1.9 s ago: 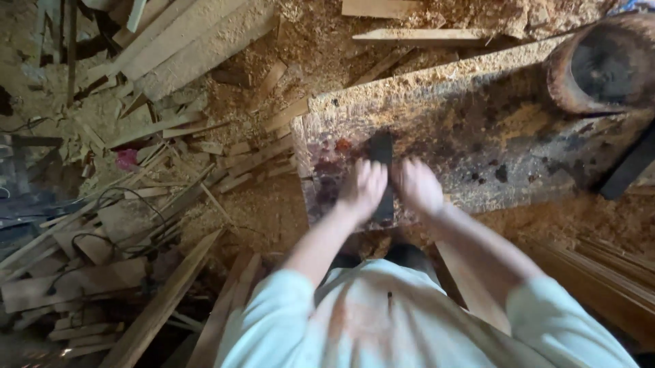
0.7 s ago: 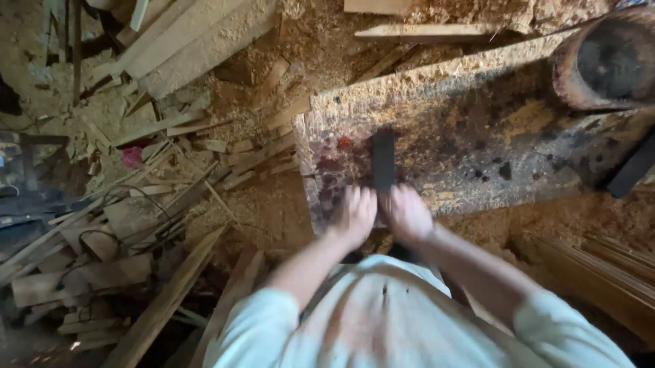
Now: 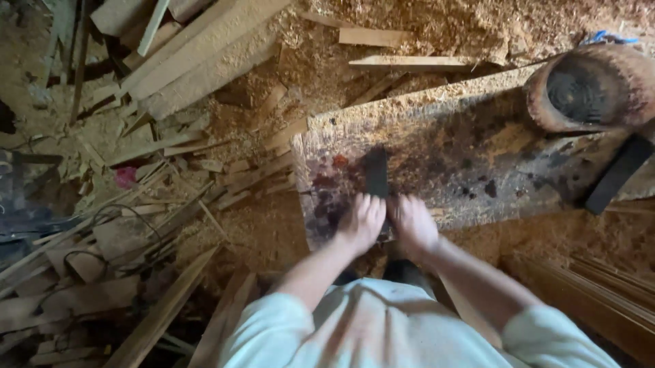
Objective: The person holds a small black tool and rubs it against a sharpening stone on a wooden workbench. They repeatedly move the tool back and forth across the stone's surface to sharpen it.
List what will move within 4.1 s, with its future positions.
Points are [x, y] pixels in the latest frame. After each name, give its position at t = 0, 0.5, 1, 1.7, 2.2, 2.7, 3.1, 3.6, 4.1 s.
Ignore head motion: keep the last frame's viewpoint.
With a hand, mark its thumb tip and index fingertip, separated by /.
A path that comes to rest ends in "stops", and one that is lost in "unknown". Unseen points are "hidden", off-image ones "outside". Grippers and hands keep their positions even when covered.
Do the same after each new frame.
small black blade tool: [389, 203] [389, 224] [389, 217] [395, 194] [388, 219] [371, 222] [371, 222] [380, 199] [390, 173]
left hand: [381, 209]/[384, 203] [383, 224]/[384, 218] [382, 220]/[384, 214] [387, 202]/[389, 195] [383, 220]/[383, 214] [367, 230]/[365, 227] [367, 224]/[367, 217] [373, 207]/[372, 206] [379, 186]/[384, 176]
right hand: [395, 220]/[391, 204] [399, 234]/[394, 220] [395, 233]/[396, 214] [399, 213]/[398, 196] [395, 228]/[392, 217] [375, 241]/[377, 231] [377, 238]/[377, 222] [383, 219]/[383, 209] [396, 201]/[395, 183]

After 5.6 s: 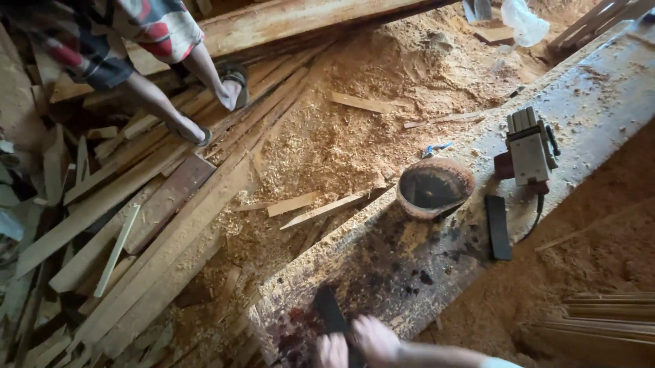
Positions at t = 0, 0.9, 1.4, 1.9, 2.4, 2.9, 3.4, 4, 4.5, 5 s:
small black blade tool: [347, 332] [348, 351] [349, 352] [343, 323] [342, 304] [326, 321] [337, 348] [349, 337] [344, 313] [349, 312]
left hand: [336, 331]/[335, 322] [338, 356]/[337, 346] [341, 354]/[341, 349] [337, 335]/[338, 328] [335, 320]/[337, 310] [323, 335]/[322, 327] [331, 354]/[330, 348] [342, 348]/[344, 342] [337, 326]/[339, 324] [340, 326]/[340, 322]
right hand: [356, 342]/[353, 335] [360, 360]/[354, 351] [357, 360]/[355, 350] [354, 334]/[353, 330] [358, 321]/[356, 314] [338, 334]/[333, 327] [353, 351]/[346, 343] [362, 356]/[357, 341] [351, 324]/[356, 330] [358, 325]/[361, 312]

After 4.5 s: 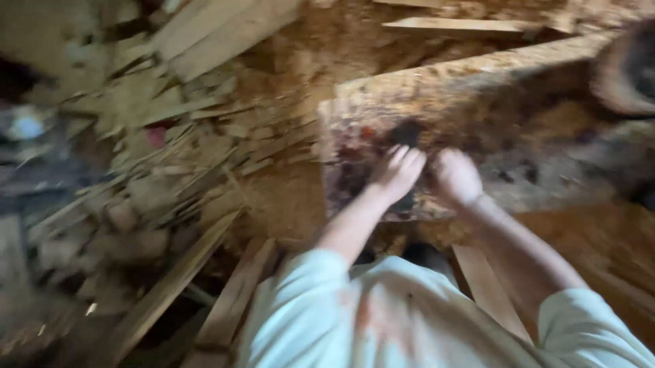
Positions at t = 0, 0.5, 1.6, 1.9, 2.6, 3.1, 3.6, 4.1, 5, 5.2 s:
small black blade tool: [429, 159] [431, 161] [392, 192] [396, 174] [420, 146] [428, 150] [422, 170] [417, 200] [419, 189] [427, 149]
left hand: [417, 169]/[419, 168] [418, 170]/[420, 167] [389, 190]/[387, 188] [387, 178]/[391, 171] [412, 154]/[412, 148] [417, 162]/[419, 158] [414, 174]/[415, 171] [410, 196]/[416, 188] [410, 192]/[414, 189] [416, 162]/[417, 158]
right hand: [427, 174]/[428, 181] [428, 176]/[439, 166] [397, 207]/[398, 193] [404, 190]/[402, 178] [422, 167]/[421, 157] [429, 175]/[431, 160] [423, 190]/[427, 176] [429, 213]/[424, 195] [419, 211]/[423, 195] [427, 170]/[432, 164]

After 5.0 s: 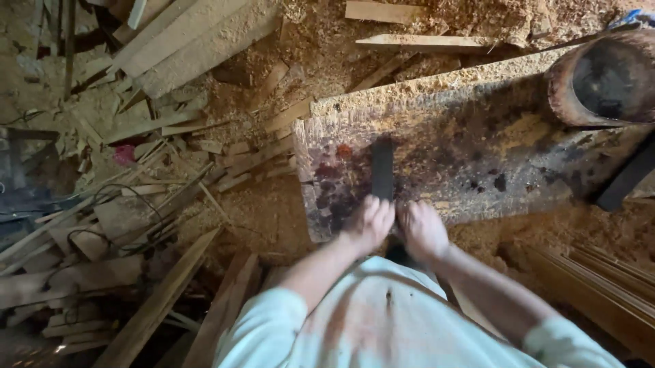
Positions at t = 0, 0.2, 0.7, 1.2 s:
small black blade tool: [397, 208] [401, 168] [380, 193] [377, 216]
left hand: [389, 213]/[392, 209] [392, 182]/[393, 177] [374, 198]/[374, 193] [366, 221]/[370, 210]
right hand: [399, 228]/[401, 211] [403, 188]/[407, 182] [388, 205]/[383, 195] [380, 228]/[382, 222]

